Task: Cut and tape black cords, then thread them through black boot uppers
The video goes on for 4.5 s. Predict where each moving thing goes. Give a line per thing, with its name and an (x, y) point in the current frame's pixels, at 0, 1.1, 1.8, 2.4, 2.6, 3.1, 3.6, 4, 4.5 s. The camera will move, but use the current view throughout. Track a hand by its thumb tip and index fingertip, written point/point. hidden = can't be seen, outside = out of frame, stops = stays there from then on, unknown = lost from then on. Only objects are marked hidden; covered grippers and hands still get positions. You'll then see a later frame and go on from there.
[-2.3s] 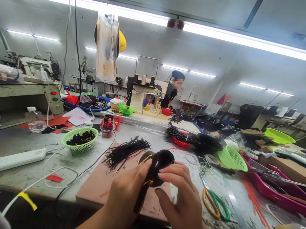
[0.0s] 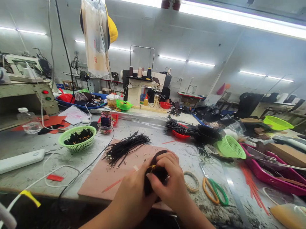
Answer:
black boot upper: (156, 172) (162, 193) (162, 192) (160, 193) (159, 194) (157, 190) (156, 187) (157, 194) (158, 201)
left hand: (155, 183)/(155, 159) (153, 173)/(163, 170) (155, 179)/(160, 184) (149, 186)/(157, 195) (150, 191)/(157, 199) (148, 184)/(156, 188) (151, 183)/(156, 183) (157, 169)/(165, 166) (161, 165)/(168, 163)
right hand: (151, 173)/(159, 173) (167, 183)/(176, 185) (165, 195)/(174, 198) (160, 192)/(169, 206) (159, 188)/(167, 206) (160, 190)/(166, 203) (161, 190)/(166, 192) (168, 176)/(168, 175) (170, 171)/(169, 170)

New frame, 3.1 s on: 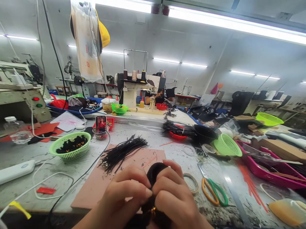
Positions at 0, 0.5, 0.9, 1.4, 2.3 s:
black boot upper: (152, 200) (151, 196) (152, 202) (153, 208) (152, 194)
left hand: (143, 194)/(151, 199) (147, 191)/(151, 191) (153, 175)/(160, 172) (157, 171)/(164, 168) (149, 181)/(159, 179)
right hand: (155, 200)/(162, 214) (156, 198)/(161, 201) (164, 182)/(164, 182) (166, 177)/(165, 176) (160, 189)/(164, 188)

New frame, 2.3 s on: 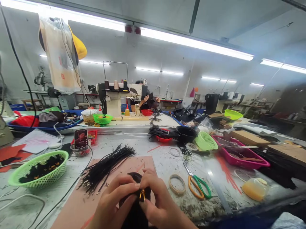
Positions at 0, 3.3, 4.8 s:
right hand: (142, 199)/(145, 197) (186, 220)/(181, 205) unknown

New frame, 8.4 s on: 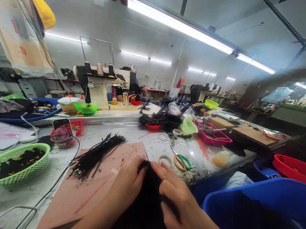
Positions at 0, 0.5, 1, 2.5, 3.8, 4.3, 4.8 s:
black boot upper: (147, 204) (146, 210) (148, 211) (141, 211) (140, 207) (150, 207) (156, 212)
left hand: (146, 166)/(149, 168) (142, 170)/(146, 172) (142, 171)/(147, 173) (137, 176)/(137, 188) (143, 181)/(139, 179) (144, 181)/(145, 172) (148, 184)/(154, 176)
right hand: (166, 201)/(158, 201) (164, 210)/(156, 208) (153, 197)/(151, 202) (161, 204)/(148, 191) (158, 196)/(157, 198) (152, 181)/(151, 184) (151, 179)/(151, 179)

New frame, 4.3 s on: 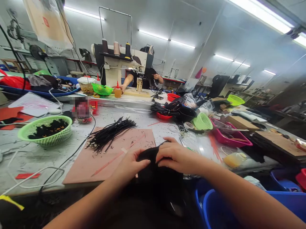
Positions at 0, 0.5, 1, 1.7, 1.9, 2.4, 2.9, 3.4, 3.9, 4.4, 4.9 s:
black boot upper: (155, 184) (161, 190) (164, 190) (165, 189) (165, 189) (164, 191) (165, 187) (165, 189) (167, 189) (166, 190) (167, 187)
left hand: (152, 162)/(153, 155) (155, 166)/(161, 159) (155, 170)/(163, 162) (154, 169)/(162, 159) (154, 169)/(163, 161) (160, 163)/(165, 164) (159, 162)/(165, 160) (160, 163)/(161, 163) (164, 165)/(165, 164) (162, 164)/(159, 163) (165, 163)/(169, 158)
right hand: (160, 164)/(158, 166) (158, 162)/(159, 162) (160, 161)/(164, 164) (161, 162)/(165, 165) (161, 162)/(165, 164) (162, 163)/(164, 165) (170, 158)/(170, 156) (167, 161)/(168, 160) (170, 161)/(170, 165) (168, 160)/(168, 158) (176, 157)/(171, 158)

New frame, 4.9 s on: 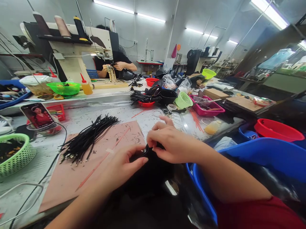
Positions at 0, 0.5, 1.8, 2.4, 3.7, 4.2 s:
black boot upper: (153, 181) (152, 181) (148, 173) (148, 173) (148, 168) (147, 169)
left hand: (148, 158)/(152, 150) (147, 158)/(150, 151) (147, 153)/(147, 150) (148, 151)/(151, 150) (147, 149)/(149, 150) (146, 144)/(142, 150)
right hand: (158, 147)/(152, 151) (155, 146)/(150, 150) (154, 144)/(150, 146) (152, 143)/(150, 145) (150, 138)/(152, 138) (146, 141)/(147, 141)

